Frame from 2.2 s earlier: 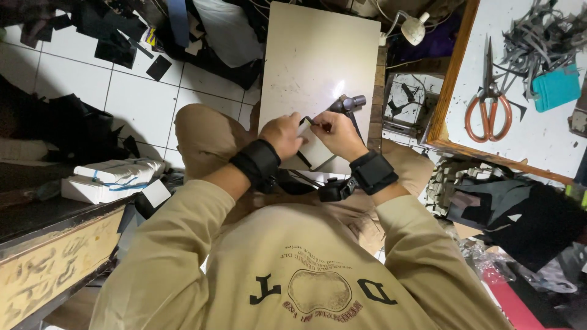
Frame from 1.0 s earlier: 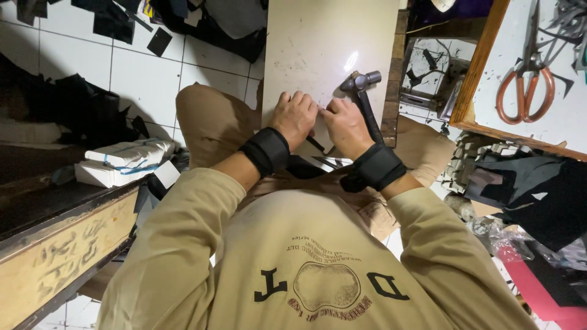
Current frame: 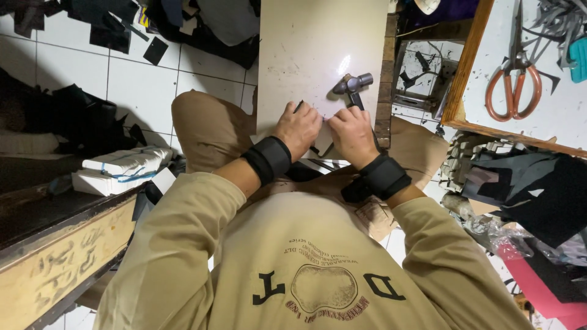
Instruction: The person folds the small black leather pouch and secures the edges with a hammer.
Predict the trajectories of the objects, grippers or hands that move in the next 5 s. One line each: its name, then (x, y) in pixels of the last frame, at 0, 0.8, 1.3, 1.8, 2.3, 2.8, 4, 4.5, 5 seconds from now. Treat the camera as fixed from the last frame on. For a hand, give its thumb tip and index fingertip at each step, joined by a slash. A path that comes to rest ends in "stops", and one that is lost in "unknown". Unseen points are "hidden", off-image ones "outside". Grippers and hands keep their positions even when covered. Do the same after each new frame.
small black leather pouch with white backing: (322, 137) (319, 132) (320, 129) (321, 131) (320, 137) (319, 134) (300, 117) (305, 125) (308, 128)
left hand: (310, 132)/(313, 117) (313, 131)/(320, 120) (313, 126)/(322, 115) (314, 129)/(323, 117) (312, 138)/(322, 118) (310, 143)/(323, 113) (319, 112)/(319, 109) (316, 116)/(319, 112) (307, 128)/(303, 116)
right hand: (333, 127)/(330, 125) (334, 128)/(334, 129) (340, 135)/(329, 124) (340, 135)/(327, 123) (337, 136)/(327, 126) (336, 136)/(333, 121) (325, 113)/(322, 116) (325, 114)/(325, 117) (327, 115)/(324, 111)

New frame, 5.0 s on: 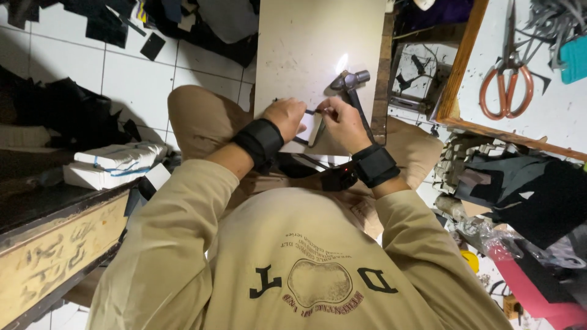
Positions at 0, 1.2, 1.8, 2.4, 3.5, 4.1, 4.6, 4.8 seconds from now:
small black leather pouch with white backing: (305, 126) (303, 127) (304, 126) (304, 125) (299, 110) (326, 91) stops
left hand: (304, 127)/(300, 115) (302, 128)/(297, 113) (302, 128)/(298, 113) (303, 128)/(298, 114) (299, 134)/(297, 131) (301, 84)/(301, 72) (300, 92)/(297, 73) (300, 93)/(298, 75)
right hand: (323, 113)/(320, 109) (321, 118)/(318, 112) (323, 122)/(315, 113) (322, 131)/(312, 118) (335, 128)/(326, 105) (338, 109)/(349, 88) (339, 109)/(357, 81) (339, 110)/(356, 80)

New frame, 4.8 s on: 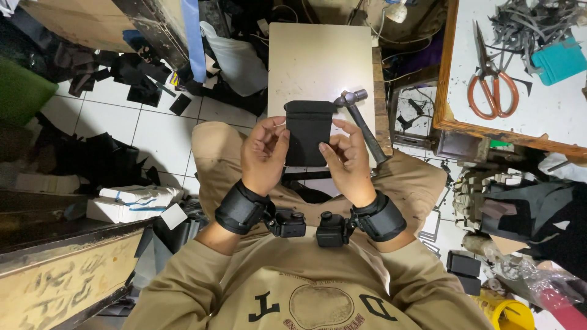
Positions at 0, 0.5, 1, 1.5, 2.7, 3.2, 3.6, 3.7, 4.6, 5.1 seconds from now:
small black leather pouch with white backing: (308, 134) (312, 134) (305, 140) (302, 157) (300, 156) (299, 154) (296, 146) (294, 146) (286, 137) (285, 138)
left hand: (287, 134)/(284, 120) (291, 136)/(289, 123) (307, 163)/(314, 154) (297, 146)/(291, 139) (299, 161)/(298, 142) (300, 163)/(299, 142) (291, 155)/(293, 141) (289, 148)/(290, 139) (292, 155)/(300, 137) (295, 157)/(298, 142)
right hand: (322, 146)/(333, 121) (324, 146)/(335, 121) (330, 135)/(326, 136) (313, 144)/(311, 144) (315, 152)/(306, 142) (318, 155)/(309, 147) (311, 156)/(307, 150) (310, 158)/(304, 153) stops

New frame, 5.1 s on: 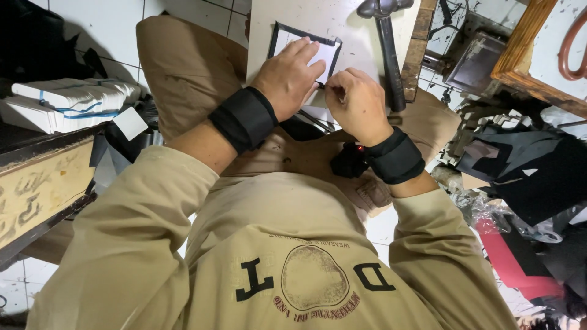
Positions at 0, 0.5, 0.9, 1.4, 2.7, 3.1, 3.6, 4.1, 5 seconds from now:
left hand: (314, 85)/(321, 64) (311, 81)/(315, 69) (317, 86)/(316, 81) (315, 88)/(315, 80) (311, 91)/(310, 77) (303, 73)/(311, 68) (309, 74)/(313, 70) (308, 81)/(312, 71) (313, 88)/(309, 70)

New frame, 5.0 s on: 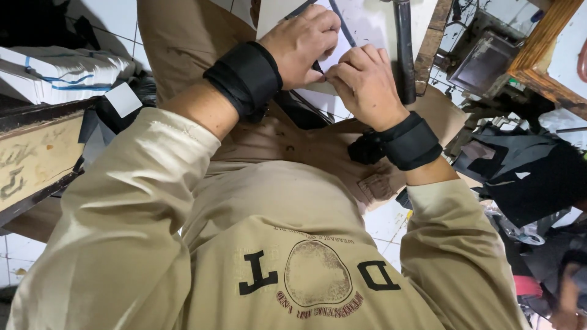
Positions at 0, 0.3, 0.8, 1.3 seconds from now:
right hand: (333, 80)/(330, 78) (336, 77)/(335, 75) (337, 77)/(340, 72) (386, 45)/(411, 24)

